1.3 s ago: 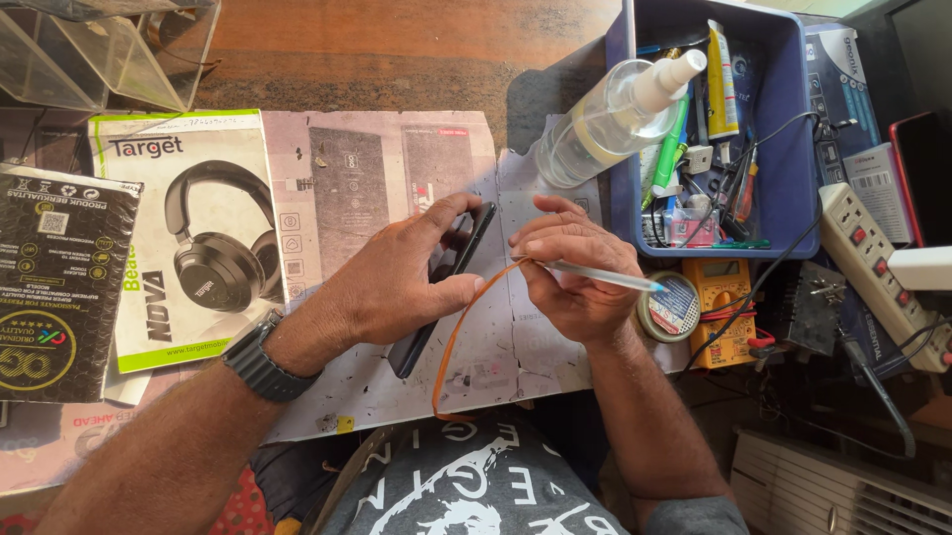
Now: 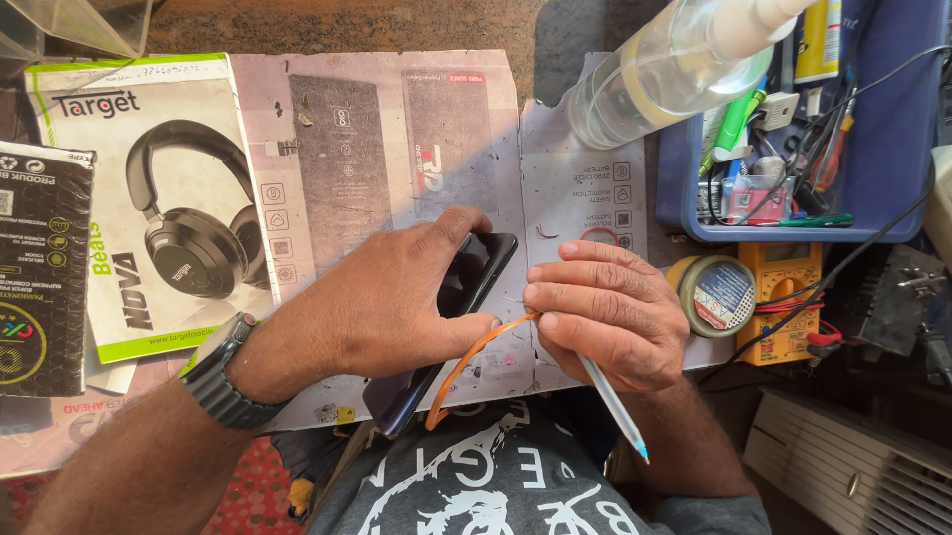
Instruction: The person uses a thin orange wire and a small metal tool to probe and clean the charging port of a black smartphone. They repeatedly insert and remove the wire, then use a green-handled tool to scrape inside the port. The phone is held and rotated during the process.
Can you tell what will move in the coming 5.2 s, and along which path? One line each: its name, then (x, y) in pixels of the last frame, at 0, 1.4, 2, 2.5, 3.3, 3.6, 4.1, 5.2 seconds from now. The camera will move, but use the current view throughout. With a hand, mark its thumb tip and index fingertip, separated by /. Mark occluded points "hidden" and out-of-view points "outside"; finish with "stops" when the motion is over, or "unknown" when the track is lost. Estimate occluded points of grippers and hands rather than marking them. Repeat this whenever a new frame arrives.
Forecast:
black smartphone: (454, 315) (461, 305) (460, 305) (458, 301) (459, 302) (463, 290) (454, 300) (445, 305)
thin silver pen-like tool with blue tip: (599, 383) (597, 361) (590, 347) (591, 350) (584, 360) (578, 366) (578, 317) (565, 306)
thin orange wire: (464, 358) (470, 340) (473, 329) (469, 332) (466, 334) (456, 339) stops
left hand: (489, 331)/(476, 230) (494, 339)/(479, 212) (483, 334)/(475, 221) (483, 333)/(475, 209) (484, 331)/(476, 206) (485, 320)/(483, 195) (483, 326)/(476, 208) (480, 332)/(474, 230)
right hand: (527, 315)/(553, 314) (527, 300)/(555, 305) (524, 285)/(552, 296) (524, 286)/(554, 296) (524, 293)/(551, 302) (524, 296)/(551, 305) (528, 263)/(548, 281) (519, 261)/(540, 283)

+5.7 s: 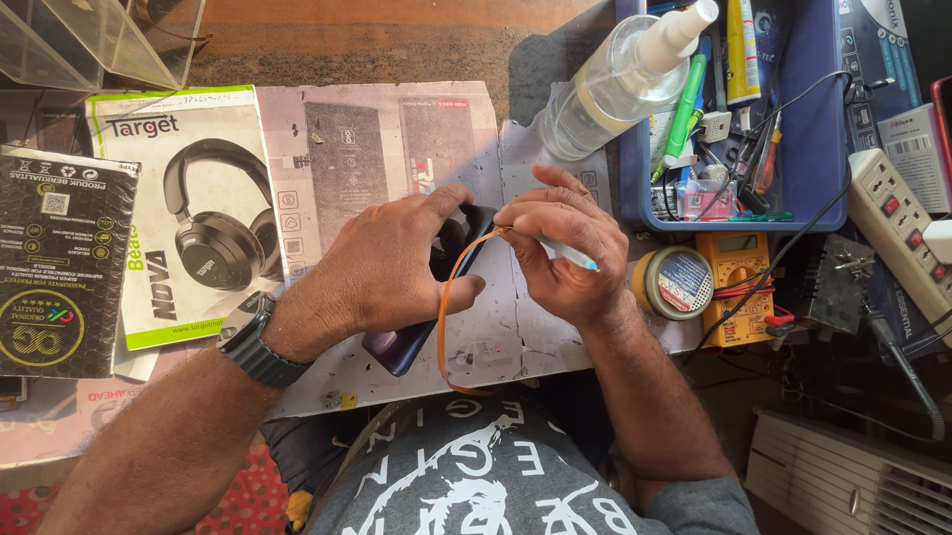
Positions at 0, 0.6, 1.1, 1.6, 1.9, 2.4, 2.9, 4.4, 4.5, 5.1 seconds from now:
black smartphone: (442, 273) (446, 273) (444, 271) (435, 268) (433, 274) (425, 268) (418, 278) stops
thin silver pen-like tool with blue tip: (561, 250) (550, 270) (565, 265) (585, 294) (574, 292) (540, 297) (546, 293) (536, 288) stops
thin orange wire: (443, 299) (441, 308) (447, 314) (454, 320) (458, 302) (453, 301) (455, 291) (445, 288) stops
left hand: (469, 295)/(461, 209) (471, 289)/(465, 187) (474, 285)/(460, 186) (469, 272)/(470, 191) (465, 275)/(457, 207) (453, 277)/(438, 222) (444, 287)/(434, 229) (464, 290)/(425, 240) (465, 288)/(428, 234) (464, 290)/(428, 228)
right hand: (497, 229)/(516, 224) (504, 236)/(512, 227) (501, 237)/(515, 228) (514, 274)/(531, 265) (506, 271)/(524, 257) (494, 282)/(500, 260) (488, 270)/(502, 256) (476, 264)/(490, 259) stops

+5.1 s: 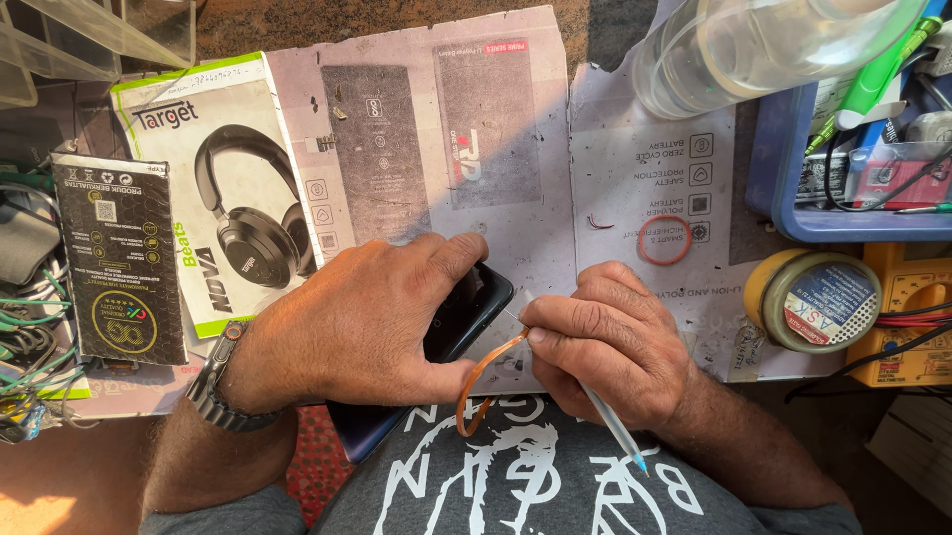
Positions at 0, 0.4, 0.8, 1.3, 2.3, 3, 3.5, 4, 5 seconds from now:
black smartphone: (440, 345) (440, 344) (441, 345) (453, 356) (453, 350) (452, 343) (448, 347) (447, 354) (466, 361)
thin silver pen-like tool with blue tip: (592, 395) (592, 394) (592, 391) (603, 411) (615, 386) (625, 353) (624, 365) (625, 362) (628, 357)
thin orange wire: (472, 379) (471, 377) (471, 377) (469, 394) (464, 380) (468, 358) (467, 363) (471, 358) (497, 344)
left hand: (495, 382)/(470, 257) (494, 379)/(472, 254) (497, 380)/(470, 257) (485, 394)/(483, 272) (494, 376)/(503, 265) (501, 356)/(495, 297) (498, 358)/(496, 300) (494, 364)/(499, 293) (497, 364)/(479, 231)
right hand: (516, 340)/(537, 336) (519, 335)/(537, 338) (524, 323)/(537, 334) (540, 338)/(549, 351) (537, 324)/(555, 339) (540, 295)/(557, 308) (539, 294)/(557, 317) (541, 294)/(562, 314) (543, 290)/(560, 307)

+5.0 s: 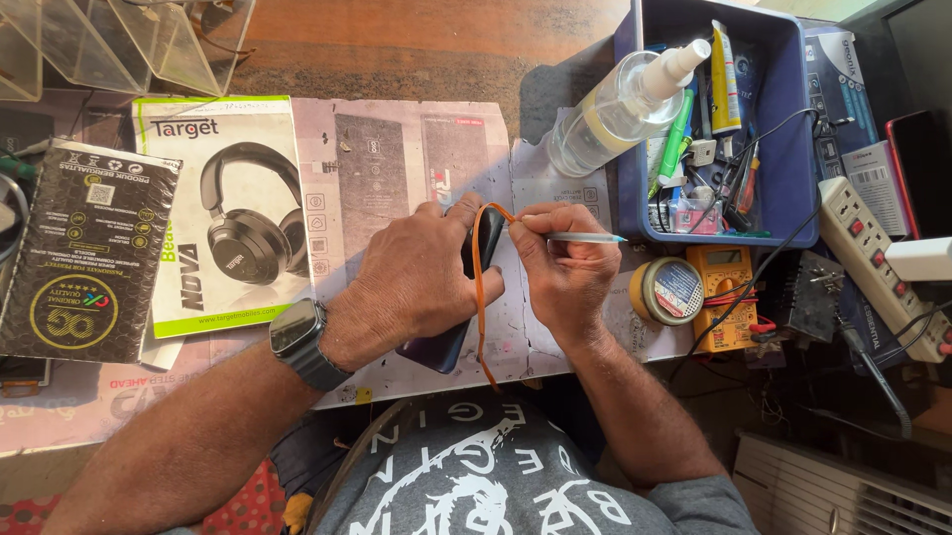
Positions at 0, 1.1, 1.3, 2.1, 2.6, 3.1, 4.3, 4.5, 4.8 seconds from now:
black smartphone: (458, 294) (439, 283) (439, 282) (419, 247) (445, 245) (484, 327) (408, 417) (404, 420) (398, 422)
thin silver pen-like tool with blue tip: (571, 236) (571, 229) (561, 221) (556, 211) (533, 196) (531, 226) stops
thin orange wire: (479, 282) (464, 285) (460, 283) (441, 294) (500, 309) (485, 295) stops
left hand: (487, 277)/(469, 202) (468, 275)/(484, 225) (474, 273)/(484, 230) (458, 235)/(452, 167) (478, 230)/(450, 125) (474, 325)/(452, 250) (353, 427)/(382, 402) (362, 432)/(381, 403) (349, 427)/(373, 405)
right hand: (514, 226)/(526, 231) (506, 221)/(524, 223) (506, 218)/(520, 221) (527, 239)/(542, 206) (494, 293)/(557, 191) (501, 397)/(463, 279) (453, 481)/(365, 393) (444, 483)/(364, 392) (440, 485)/(364, 393)

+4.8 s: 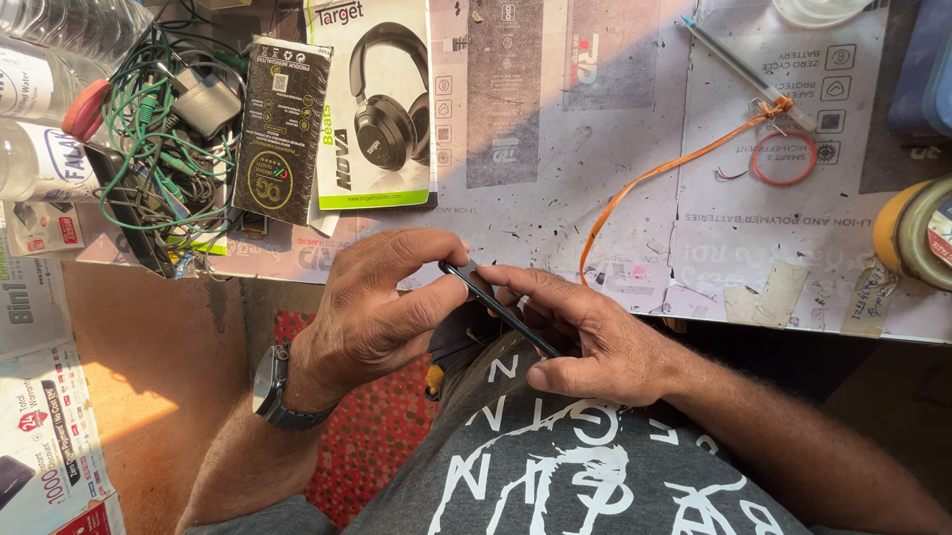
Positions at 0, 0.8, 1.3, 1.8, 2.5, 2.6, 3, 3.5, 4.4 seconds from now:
black smartphone: (501, 309) (502, 314) (501, 315) (499, 324) (487, 327) (485, 325) (491, 318) (554, 275) (499, 115)
left hand: (453, 302)/(460, 285) (449, 297)/(456, 286) (451, 292)/(455, 286) (455, 303)/(452, 290) (449, 321)/(446, 303) (448, 323)/(442, 302) (445, 303)/(439, 284) (518, 253)/(496, 180) (479, 106)/(498, 14)
right hand: (534, 382)/(485, 275) (532, 382)/(483, 277) (528, 381)/(485, 277) (520, 386)/(481, 286) (515, 390)/(478, 285) (514, 391)/(479, 285) (520, 385)/(482, 279) (557, 356)/(525, 226) (802, 243)/(819, 217)

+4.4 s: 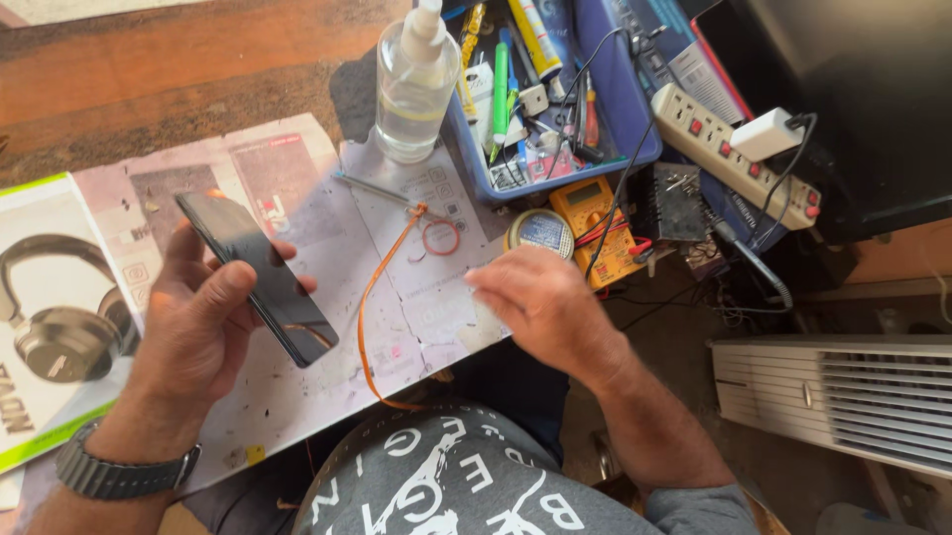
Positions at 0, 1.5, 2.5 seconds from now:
black smartphone: (259, 276) (328, 286) (324, 275)
green-handled tool: (500, 92) (382, 287) (391, 202)
left hand: (241, 274)/(231, 210) (342, 289)/(283, 206) (343, 278)/(283, 198)
right hand: (481, 286)/(479, 269) (409, 303)/(398, 285) (434, 247)/(414, 210)

